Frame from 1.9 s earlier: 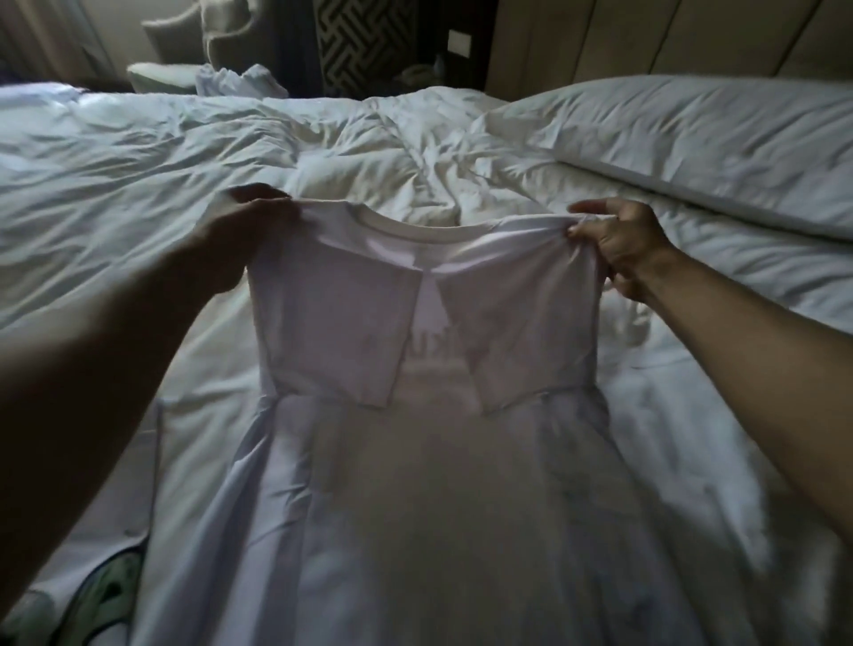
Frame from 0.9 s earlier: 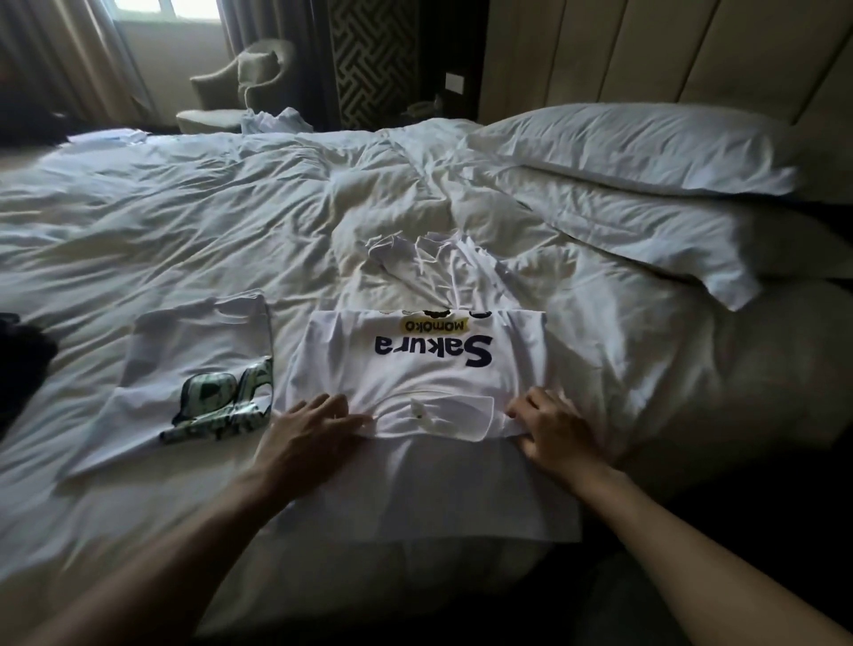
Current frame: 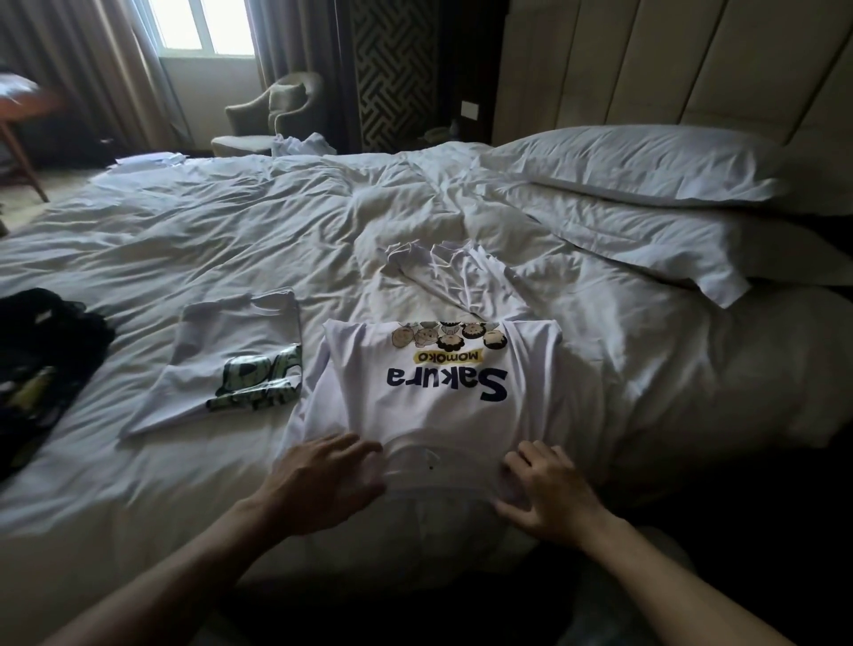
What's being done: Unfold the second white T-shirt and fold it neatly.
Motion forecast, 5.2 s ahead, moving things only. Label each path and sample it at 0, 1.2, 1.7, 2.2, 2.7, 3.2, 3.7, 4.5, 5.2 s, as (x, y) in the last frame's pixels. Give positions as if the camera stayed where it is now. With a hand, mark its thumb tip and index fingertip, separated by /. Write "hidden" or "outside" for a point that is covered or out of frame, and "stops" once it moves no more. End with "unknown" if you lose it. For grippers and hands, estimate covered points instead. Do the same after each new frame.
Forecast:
left hand: (383, 486)/(381, 455) (336, 334)/(339, 332) (325, 315)/(316, 318) (349, 332)/(320, 313) (344, 340)/(326, 345) (342, 405)/(331, 401) (323, 419)/(309, 428) (338, 414)/(319, 388) (410, 315)/(390, 326)
right hand: (496, 508)/(514, 482) (539, 325)/(539, 332) (549, 324)/(551, 326) (546, 341)/(551, 339) (540, 344)/(563, 350) (539, 403)/(569, 412) (534, 440)/(553, 447) (535, 418)/(565, 417) (541, 330)/(550, 348)

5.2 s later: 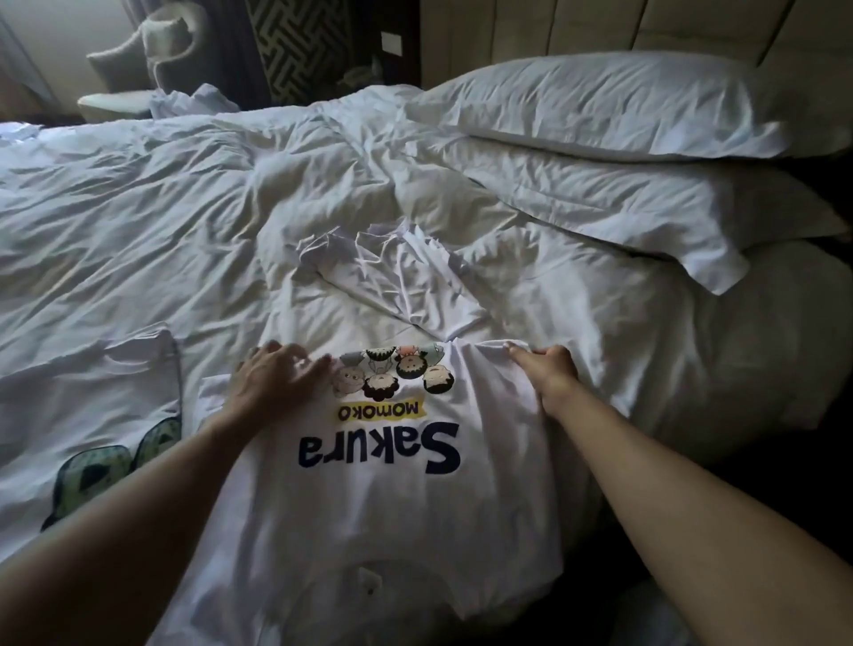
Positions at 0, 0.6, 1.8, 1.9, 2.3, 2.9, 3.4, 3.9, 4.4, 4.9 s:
white Sakura Momoko cartoon T-shirt: (380, 480) (374, 481) (377, 478) (380, 480) (406, 487) (450, 451) (462, 435) (491, 391) (571, 281) (499, 280)
left hand: (327, 353)/(307, 362) (287, 363)/(275, 378) (404, 358)/(397, 358) (420, 358)/(418, 352) (519, 382)/(511, 369) (533, 303)/(549, 294) (520, 287)/(528, 286) (540, 238)/(544, 248) (579, 96)/(590, 101) (403, 54)/(420, 30)
right hand: (501, 343)/(513, 362) (533, 338)/(528, 348) (504, 397)/(531, 422) (502, 411)/(524, 432) (503, 499)/(509, 494) (582, 453)/(574, 444) (586, 432)/(576, 432) (617, 367)/(613, 367) (721, 208)/(718, 211) (583, 180)/(569, 190)

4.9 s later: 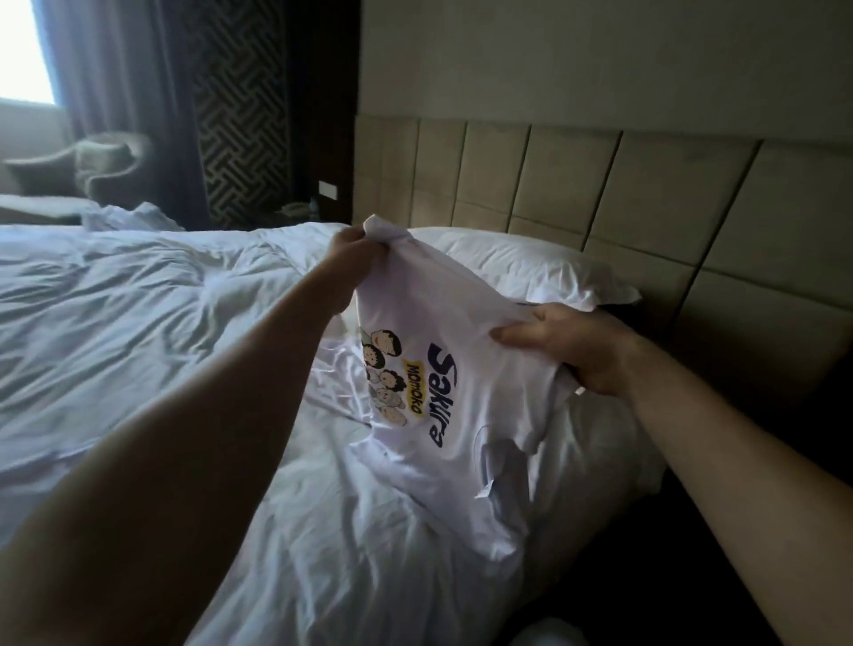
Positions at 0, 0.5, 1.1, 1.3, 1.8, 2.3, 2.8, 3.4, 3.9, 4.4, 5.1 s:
white Sakura Momoko cartoon T-shirt: (446, 386) (252, 519) (305, 570) (324, 565) (332, 571) (348, 553) (345, 553) (360, 532) (354, 512) (345, 490) (244, 520)
left hand: (386, 256)/(397, 248) (233, 344)/(235, 330) (334, 426)/(333, 432) (350, 426)/(350, 425) (348, 447)/(355, 442) (361, 433)/(354, 420) (367, 425)/(360, 431) (368, 434)/(358, 404) (333, 408)/(334, 409) (281, 397)/(288, 382) (111, 441)/(94, 494)
right hand: (490, 337)/(483, 338) (285, 506)/(288, 505) (368, 562)/(385, 557) (394, 552)/(406, 556) (385, 556)/(391, 536) (421, 524)/(414, 530) (421, 523)/(422, 549) (443, 501)/(441, 508) (430, 491)/(444, 492) (430, 443)/(435, 428) (353, 394)/(350, 383)

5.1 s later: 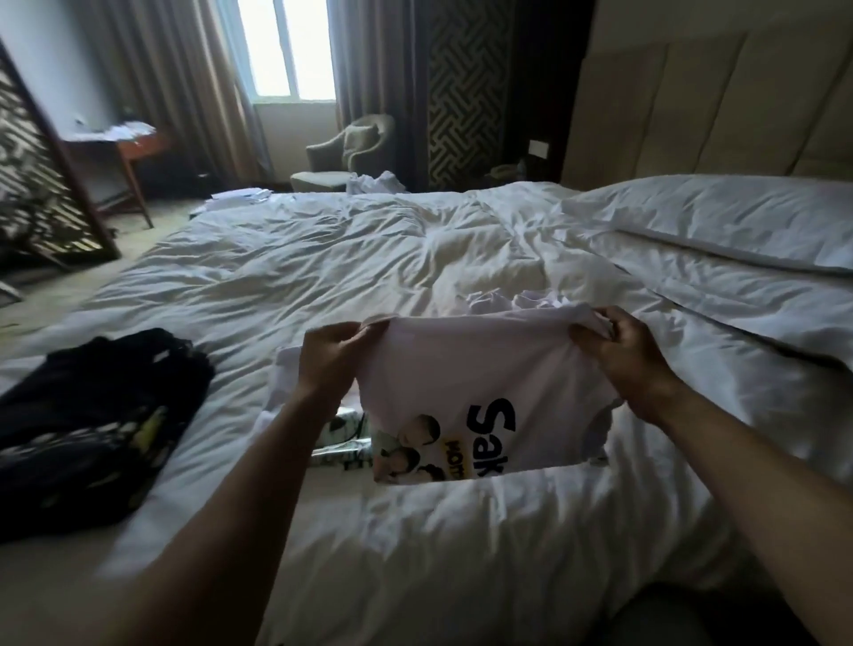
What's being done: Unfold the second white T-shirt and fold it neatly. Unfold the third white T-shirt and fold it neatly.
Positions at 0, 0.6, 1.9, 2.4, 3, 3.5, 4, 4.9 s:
white Sakura Momoko cartoon T-shirt: (480, 397) (330, 411) (325, 421) (319, 405) stops
left hand: (385, 324)/(376, 357) (254, 447)/(259, 462) (302, 331)/(295, 338) (294, 341)/(280, 327) (296, 411)/(293, 401) (305, 352)/(298, 340) (312, 373)/(300, 359) (466, 367)/(453, 361)
right hand: (571, 327)/(570, 315) (323, 325)/(318, 311) (355, 351)/(362, 349) (338, 362)/(370, 328) (318, 420)/(348, 394) (337, 363)/(346, 341) (331, 372)/(346, 355) (484, 357)/(495, 346)

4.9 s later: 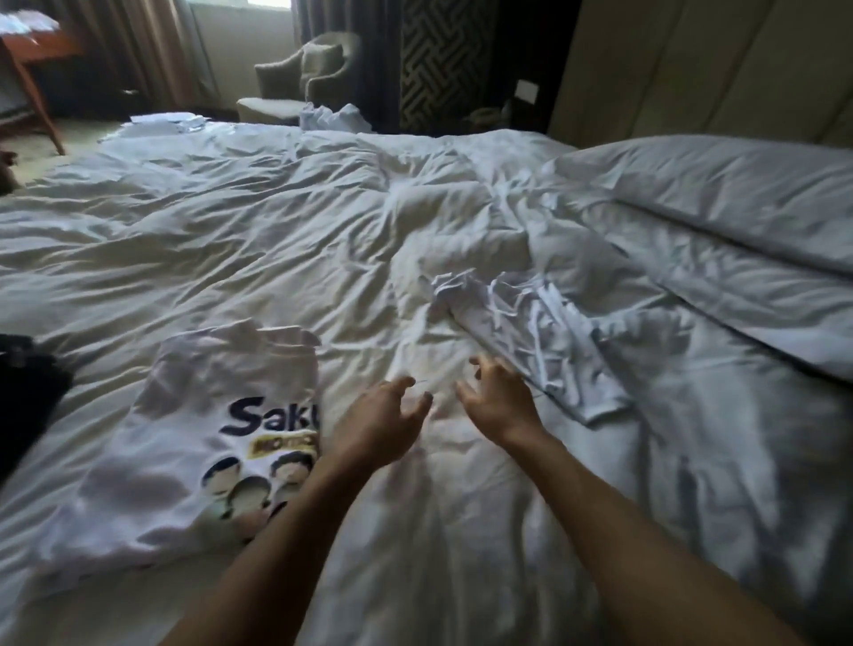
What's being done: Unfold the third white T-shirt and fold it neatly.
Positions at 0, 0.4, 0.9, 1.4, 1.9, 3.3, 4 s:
white T-shirt with dark lettering: (533, 333) (524, 344) (518, 367) (508, 414) (493, 473) (505, 433) (542, 367)
left hand: (431, 396)/(414, 380) (556, 367)/(521, 367) (538, 418)/(521, 421) (501, 491)/(493, 505) (467, 563)/(465, 557) (648, 548)/(587, 459) (484, 315)/(490, 289)
right hand: (456, 380)/(471, 361) (581, 373)/(588, 375) (542, 473)/(534, 492) (549, 514)/(562, 495) (548, 509)/(579, 475) (754, 344)/(650, 320) outside

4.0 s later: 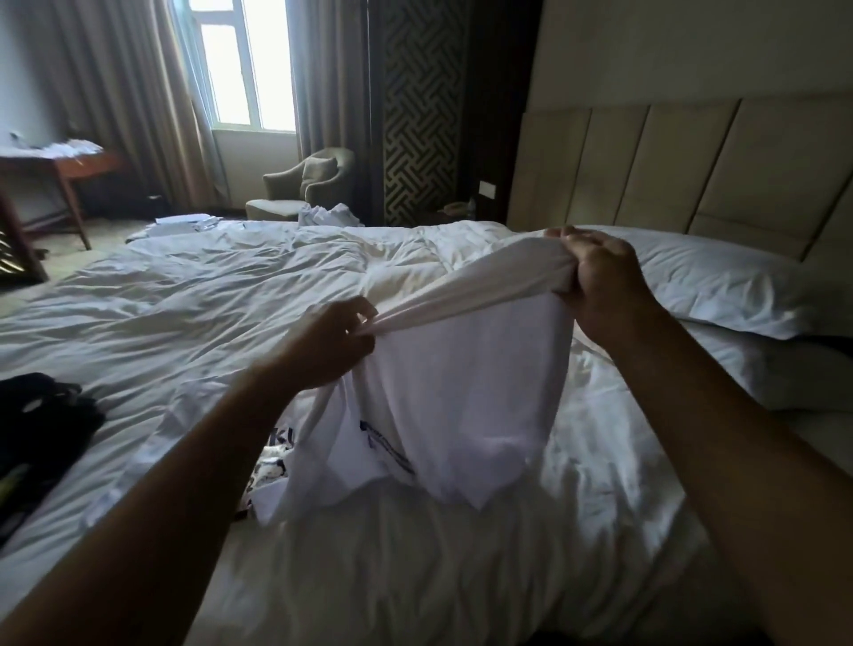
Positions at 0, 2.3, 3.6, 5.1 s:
white T-shirt with dark lettering: (446, 386) (464, 354) (414, 341) (430, 98)
left hand: (373, 337)/(377, 323) (410, 349)/(407, 370) (435, 199)/(456, 197) outside
right hand: (559, 238)/(544, 235) (507, 228)/(471, 244) (445, 184)/(441, 205) outside

